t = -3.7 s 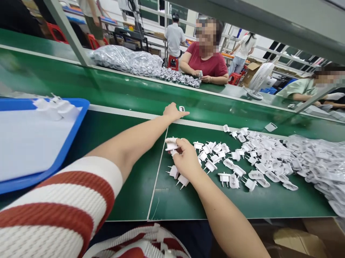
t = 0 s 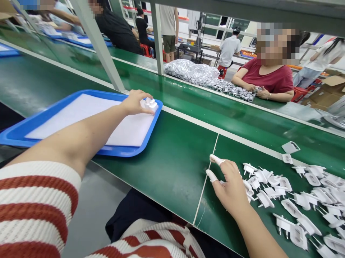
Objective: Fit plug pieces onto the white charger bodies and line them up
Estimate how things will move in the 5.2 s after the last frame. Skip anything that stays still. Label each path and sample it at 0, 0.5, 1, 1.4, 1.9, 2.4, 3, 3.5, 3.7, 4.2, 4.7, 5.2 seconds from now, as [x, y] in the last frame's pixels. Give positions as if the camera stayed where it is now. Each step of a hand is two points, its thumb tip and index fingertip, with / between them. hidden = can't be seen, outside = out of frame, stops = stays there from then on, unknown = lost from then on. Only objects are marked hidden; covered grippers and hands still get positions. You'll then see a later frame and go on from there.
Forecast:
white charger body: [146, 105] [153, 103] [144, 103] [137, 102] stops
white two-pin plug piece: [147, 101] [154, 99] [145, 98] [137, 97] stops
white charger body: [291, 147] [291, 147] [291, 147] [291, 147] [291, 147] [271, 140] [181, 161] [182, 158] [188, 159] [195, 156] [197, 158] [199, 159]
white two-pin plug piece: hidden hidden hidden [217, 179] [214, 179] [213, 175] [214, 168] [213, 157] [209, 158] [214, 154] [212, 155] [214, 147]
left hand: [158, 111]/[152, 99] [156, 109]/[154, 91] [158, 106]/[145, 74] [209, 124]/[213, 107] [257, 144]/[261, 128] [243, 138]/[247, 131] [208, 155]/[212, 143] [211, 164]/[220, 151] [211, 168]/[218, 158] [210, 168]/[213, 157] [209, 171]/[210, 160] [206, 169]/[208, 162]
right hand: [211, 170]/[210, 159] [215, 173]/[214, 170] [240, 190]/[227, 172] [234, 185]/[222, 181] [222, 185]/[216, 177] [210, 181]/[212, 167] [217, 166]/[211, 160] [214, 158]/[215, 151] [203, 157]/[205, 149] [208, 157]/[212, 149] [208, 155]/[212, 150] [214, 151]/[218, 145]

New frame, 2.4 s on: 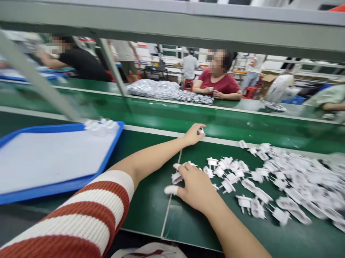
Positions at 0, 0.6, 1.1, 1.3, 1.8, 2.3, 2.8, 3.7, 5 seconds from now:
white charger body: [201, 131] [113, 167] [133, 165] [139, 166] [147, 163] [150, 164] [149, 164] [156, 165] [161, 164]
white two-pin plug piece: [177, 177] [177, 170] [169, 159] [160, 161] [169, 156] [168, 158] [167, 151] [167, 163] [171, 161]
left hand: [203, 134]/[205, 128] [170, 160]/[172, 147] [174, 167]/[182, 152] [174, 171]/[180, 159] [174, 171]/[177, 160] [174, 175]/[175, 164] [170, 174]/[171, 166] [168, 173]/[171, 168] [172, 171]/[171, 166]
right hand: [173, 185]/[175, 170] [176, 167]/[174, 163] [164, 161]/[170, 154] [149, 163]/[156, 155] [161, 162]/[168, 152] [161, 160]/[168, 153] [163, 154]/[172, 147] [170, 162]/[166, 160] [173, 162]/[171, 161]

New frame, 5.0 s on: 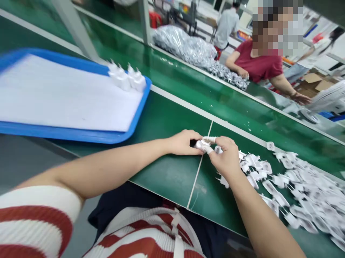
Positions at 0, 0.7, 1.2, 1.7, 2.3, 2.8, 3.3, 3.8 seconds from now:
white charger body: [200, 145] [83, 58] [109, 70] [114, 74] stops
white two-pin plug piece: [204, 144] [79, 49] [108, 62] [111, 64] stops
left hand: [204, 155]/[202, 148] [97, 65]/[91, 66] [124, 71]/[120, 71] [131, 84]/[116, 71] [111, 38]/[89, 21] unknown
right hand: [207, 146]/[205, 145] [178, 165]/[172, 153] [179, 163]/[172, 153] [179, 163]/[172, 153] [179, 161]/[174, 151] unknown

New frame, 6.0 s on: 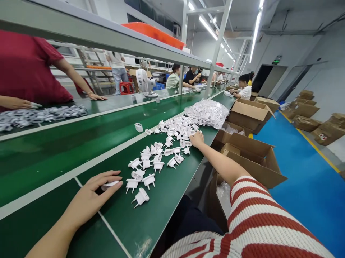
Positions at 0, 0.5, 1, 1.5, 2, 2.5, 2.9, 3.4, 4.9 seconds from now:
white charger body: [139, 128] [139, 128] [139, 128] [139, 128] [118, 122] [80, 193] [90, 202] [102, 207] [101, 208]
white two-pin plug piece: [111, 186] [112, 182] [113, 168] [112, 179] [114, 174] [107, 184] [104, 181] [94, 204] [94, 206]
left hand: [121, 181]/[122, 179] [121, 178]/[120, 174] [105, 166]/[105, 157] [114, 133]/[96, 135] [107, 142]/[103, 142] [107, 195]/[101, 190] [107, 201]/[106, 196] [107, 203]/[109, 197] [107, 204]/[109, 198]
right hand: [190, 135]/[193, 132] [149, 145]/[153, 129] [104, 170]/[107, 161] [119, 177]/[111, 179] [119, 170]/[111, 171] [99, 186]/[100, 177] [95, 182]/[102, 176] [98, 199]/[87, 202] [102, 194]/[101, 199]

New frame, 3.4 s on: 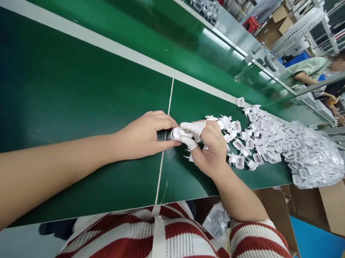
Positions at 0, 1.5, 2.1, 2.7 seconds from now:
white charger body: [172, 135] [169, 134] [180, 138] hidden
white two-pin plug piece: [178, 133] [175, 132] [185, 132] [136, 90]
left hand: [181, 142]/[182, 135] [181, 141]/[181, 134] [185, 142]/[186, 132] [158, 128]/[154, 111]
right hand: [185, 135]/[180, 128] [187, 132]/[184, 136] [188, 133]/[186, 120] [207, 140]/[220, 118]

